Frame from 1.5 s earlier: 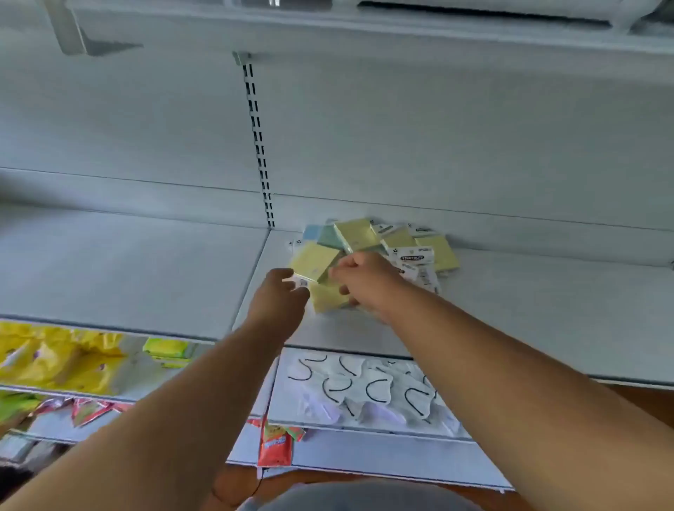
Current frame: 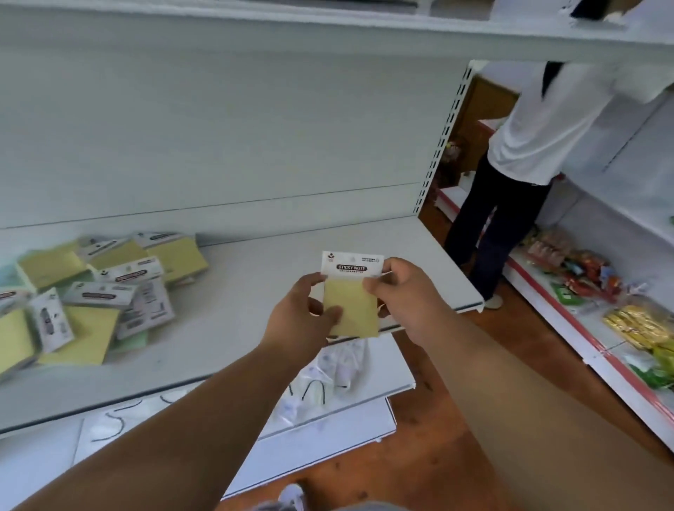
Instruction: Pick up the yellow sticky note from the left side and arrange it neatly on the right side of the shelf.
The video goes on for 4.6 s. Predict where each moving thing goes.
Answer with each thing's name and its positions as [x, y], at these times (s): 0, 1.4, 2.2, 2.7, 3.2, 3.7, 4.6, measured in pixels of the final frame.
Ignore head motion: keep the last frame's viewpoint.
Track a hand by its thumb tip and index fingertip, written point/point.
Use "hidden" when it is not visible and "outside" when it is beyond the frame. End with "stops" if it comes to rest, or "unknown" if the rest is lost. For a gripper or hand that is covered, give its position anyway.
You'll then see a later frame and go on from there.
yellow sticky note pack: [351, 298] [392, 236] [388, 238] [388, 238] [388, 238] hidden hidden
yellow sticky note pack: [82, 332] [82, 332] [82, 332] [79, 319] [180, 286] [380, 241] [395, 234]
left hand: [338, 307]/[328, 274] [387, 243]/[380, 234] [158, 348]/[157, 329] [94, 357]/[85, 330] [159, 310]/[158, 293] [372, 264]/[361, 242] [386, 251]/[385, 244]
right hand: [366, 279]/[368, 278] [402, 228]/[400, 219] [180, 305]/[186, 293] [92, 313]/[108, 312] [190, 278]/[197, 268] [386, 227]/[388, 230] [401, 221]/[406, 209]

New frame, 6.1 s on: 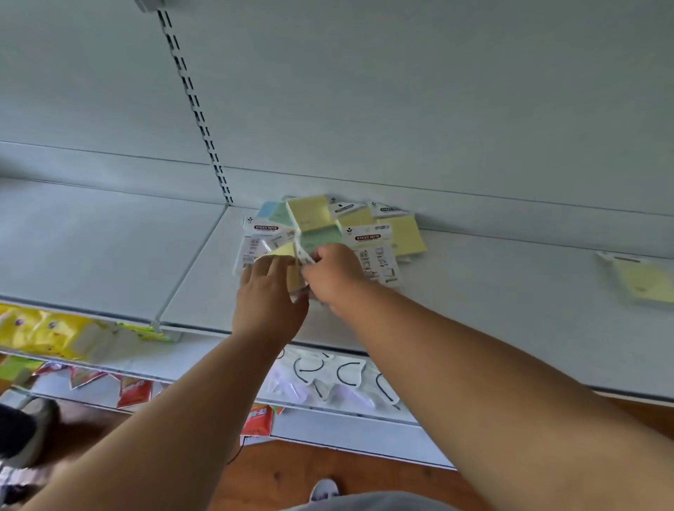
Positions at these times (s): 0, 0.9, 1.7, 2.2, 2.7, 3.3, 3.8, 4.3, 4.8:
yellow sticky note pack: [288, 259] [672, 334] [667, 365] outside outside outside hidden hidden hidden
yellow sticky note pack: [310, 212] [310, 212] [310, 212] [310, 212] [312, 210] [400, 227] outside outside outside
left hand: [303, 295]/[290, 262] outside/[671, 325] [656, 342]/[643, 324] [391, 273]/[393, 258] [306, 214]/[283, 206] [395, 256]/[382, 233] [664, 344]/[644, 312] outside/[665, 341] [660, 339]/[637, 313]
right hand: [301, 268]/[301, 267] outside [657, 311]/[668, 287] [405, 251]/[413, 241] [331, 226]/[333, 214] [419, 224]/[416, 217] outside outside outside

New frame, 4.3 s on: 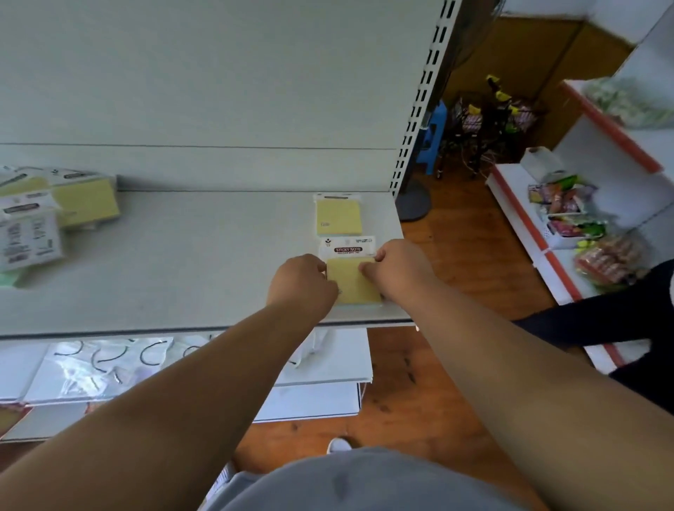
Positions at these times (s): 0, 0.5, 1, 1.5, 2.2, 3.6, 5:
yellow sticky note pack: [351, 274] [337, 277] [337, 277] [337, 277] hidden hidden hidden
yellow sticky note pack: [84, 200] [84, 200] [84, 200] [87, 187] [337, 266] [345, 274] [345, 274]
yellow sticky note pack: [21, 185] [21, 185] [21, 185] [21, 185] [21, 185] [21, 185] [328, 205]
left hand: [330, 283]/[326, 270] [290, 269]/[288, 248] [52, 226]/[63, 211] [39, 213]/[41, 193] [311, 273]/[308, 253] [38, 216]/[41, 202] [309, 220]/[305, 195]
right hand: [360, 261]/[376, 265] [324, 236]/[342, 236] [76, 203]/[91, 205] [92, 192]/[97, 194] [346, 249]/[361, 245] [72, 197]/[86, 199] [343, 200]/[350, 204]

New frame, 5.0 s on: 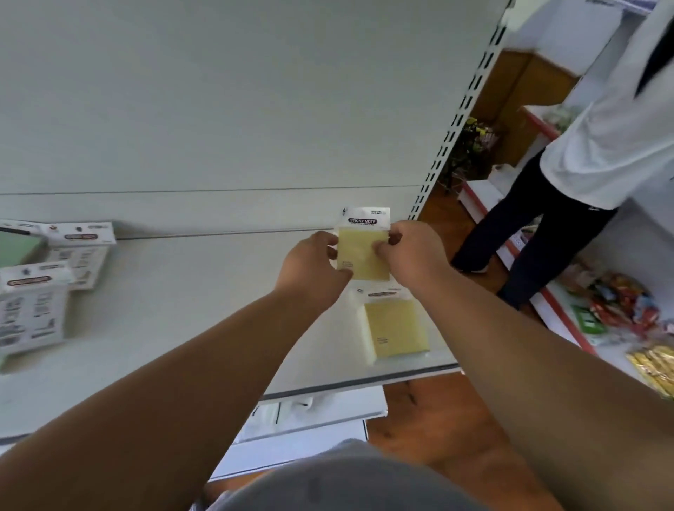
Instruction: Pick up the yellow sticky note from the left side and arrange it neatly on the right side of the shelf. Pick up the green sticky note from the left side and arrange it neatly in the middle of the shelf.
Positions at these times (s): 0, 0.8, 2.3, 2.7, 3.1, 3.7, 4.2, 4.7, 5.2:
yellow sticky note pack: [363, 249] hidden [349, 252] hidden hidden hidden hidden hidden hidden
yellow sticky note pack: [31, 313] [31, 313] [261, 274] [360, 253] [366, 247] [360, 251] [380, 249] stops
green sticky note pack: outside outside outside outside outside outside outside outside [184, 264]
left hand: [348, 268]/[337, 239] [315, 266]/[311, 239] [224, 287]/[212, 263] [348, 261]/[330, 241] [363, 256]/[348, 238] [345, 260]/[338, 241] [82, 299]/[92, 279] outside [139, 294]/[168, 265]
right hand: [376, 242]/[382, 245] [336, 236]/[348, 230] [267, 258]/[272, 243] [375, 233]/[376, 225] [389, 233]/[385, 221] [376, 234]/[380, 229] [112, 264]/[128, 273] outside [189, 265]/[191, 261]

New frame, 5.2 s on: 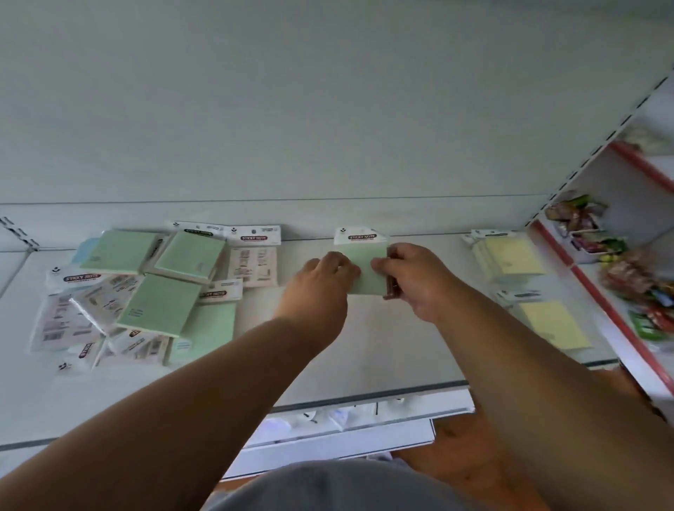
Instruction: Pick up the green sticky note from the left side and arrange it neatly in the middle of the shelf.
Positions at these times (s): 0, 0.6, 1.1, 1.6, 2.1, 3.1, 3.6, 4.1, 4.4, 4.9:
green sticky note pack: [362, 264] [430, 259] [429, 261] [429, 261] [429, 261] hidden hidden hidden hidden hidden
green sticky note pack: [191, 254] [191, 254] [191, 254] [189, 254] [208, 246] [421, 258] [439, 258] stops
green sticky note pack: [158, 306] [158, 306] [158, 306] [158, 306] [158, 306] [158, 306] [158, 306] [167, 303] [173, 299] [359, 273]
left hand: [337, 290]/[355, 265] [422, 278]/[428, 275] [308, 286]/[311, 273] [166, 300]/[153, 273] [185, 271]/[171, 246] [408, 264]/[406, 244] [365, 278]/[367, 258] [151, 327]/[139, 302] [144, 317]/[145, 293] [345, 302]/[344, 266]
right hand: [371, 265]/[374, 262] [446, 252]/[454, 226] [325, 267]/[331, 257] [196, 261]/[208, 264] [222, 253]/[224, 247] [439, 253]/[447, 238] [387, 248]/[395, 239] [182, 297]/[198, 283] [194, 280]/[209, 263] [374, 257]/[379, 244]

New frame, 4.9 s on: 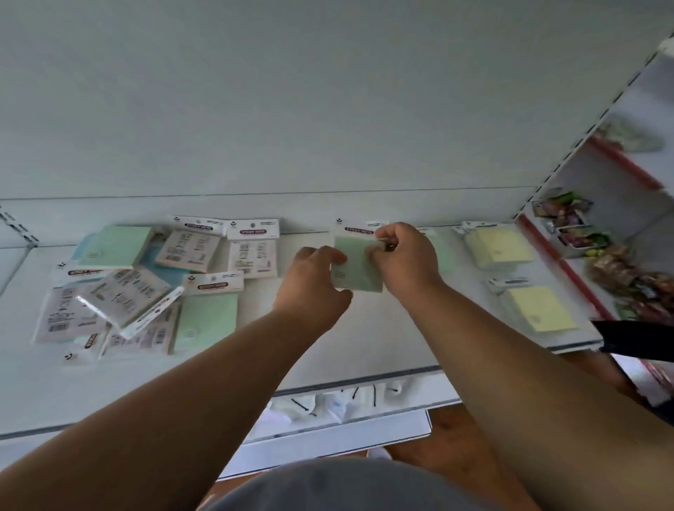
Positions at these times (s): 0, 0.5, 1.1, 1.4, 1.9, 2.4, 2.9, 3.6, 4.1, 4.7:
green sticky note pack: [357, 261] [431, 250] [431, 252] [431, 252] [431, 252] hidden hidden hidden hidden hidden
green sticky note pack: [207, 316] [207, 316] [207, 316] [215, 313] [271, 292] [431, 244] [426, 245] stops
green sticky note pack: [116, 247] [116, 247] [116, 247] [116, 247] [116, 247] [116, 247] [116, 247] [116, 247] [120, 244] [181, 243]
left hand: [345, 289]/[342, 255] [422, 268]/[420, 249] [339, 298]/[330, 275] [222, 337]/[201, 313] [248, 315]/[248, 287] [419, 268]/[417, 238] [417, 265]/[417, 242] [233, 291]/[233, 268] [112, 288]/[119, 265] [157, 262]/[150, 245]
right hand: [371, 246]/[375, 234] [438, 242]/[436, 232] [339, 264]/[344, 268] [235, 306]/[230, 313] [286, 279]/[284, 277] [450, 233]/[447, 231] [440, 232]/[444, 222] [247, 258]/[255, 260] [130, 259]/[133, 253] [191, 255]/[187, 236]

